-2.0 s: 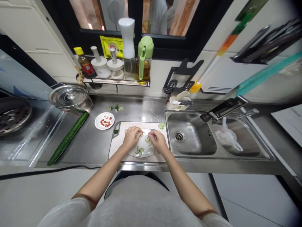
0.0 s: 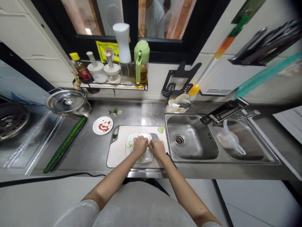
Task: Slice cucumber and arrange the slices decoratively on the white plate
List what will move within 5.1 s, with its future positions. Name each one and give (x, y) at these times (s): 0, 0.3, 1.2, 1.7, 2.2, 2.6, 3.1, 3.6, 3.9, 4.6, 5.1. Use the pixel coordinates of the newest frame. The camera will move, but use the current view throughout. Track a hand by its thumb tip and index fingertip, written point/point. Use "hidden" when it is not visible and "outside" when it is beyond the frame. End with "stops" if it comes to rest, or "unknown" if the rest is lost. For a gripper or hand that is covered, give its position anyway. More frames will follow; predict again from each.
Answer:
small red chili piece: hidden hidden hidden hidden hidden hidden (98, 127) (124, 142) (135, 150) (140, 156) (141, 153)
left hand: (147, 143)/(147, 144) (147, 143)/(147, 143) (121, 136)/(122, 135) (98, 129)/(100, 129) (97, 128)/(99, 127) (98, 128)/(100, 127) (99, 126)/(98, 126) (125, 142)/(123, 141) (137, 151)/(135, 149) (139, 157)/(139, 154) (130, 149)/(131, 147)
right hand: (150, 144)/(150, 145) (151, 143)/(151, 145) (155, 141)/(154, 143) (151, 142)/(151, 143) (153, 143)/(153, 144) (152, 143)/(152, 144) (152, 142)/(151, 143) (145, 146)/(145, 147) (140, 152)/(140, 152) (141, 157)/(141, 159) (142, 154)/(142, 155)

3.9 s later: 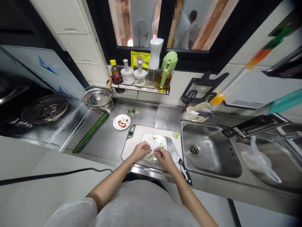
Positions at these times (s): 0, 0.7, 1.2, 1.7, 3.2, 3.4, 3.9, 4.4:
small red chili piece: (151, 149) (154, 156) (155, 153) (151, 156) stops
left hand: (152, 150)/(150, 148) (154, 157)/(153, 154) (145, 148)/(146, 146) (149, 154)/(149, 154) (145, 151)/(146, 150) (141, 147)/(142, 146) (127, 133)/(127, 132) (120, 125)/(121, 126)
right hand: (155, 152)/(154, 152) (155, 157)/(155, 159) (156, 154)/(156, 156) (153, 155)/(152, 157) (159, 152)/(158, 153) (163, 151)/(162, 151) (162, 148)/(161, 149) (161, 147)/(160, 148)

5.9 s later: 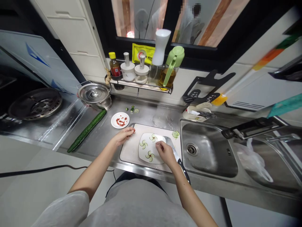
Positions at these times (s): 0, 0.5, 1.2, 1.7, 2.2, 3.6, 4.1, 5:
small red chili piece: (134, 131) (144, 143) (146, 143) (143, 143) hidden (144, 145) stops
left hand: (135, 131)/(135, 132) (145, 144)/(144, 146) (139, 140)/(140, 139) (142, 143)/(142, 143) (142, 143)/(142, 143) (138, 150)/(137, 146) (139, 154)/(139, 148) (142, 159)/(138, 150)
right hand: (157, 145)/(156, 145) (146, 144)/(143, 143) (147, 143)/(147, 144) (145, 143)/(145, 145) (145, 143)/(145, 145) (168, 160)/(167, 158) (163, 159)/(165, 157) (172, 165)/(174, 161)

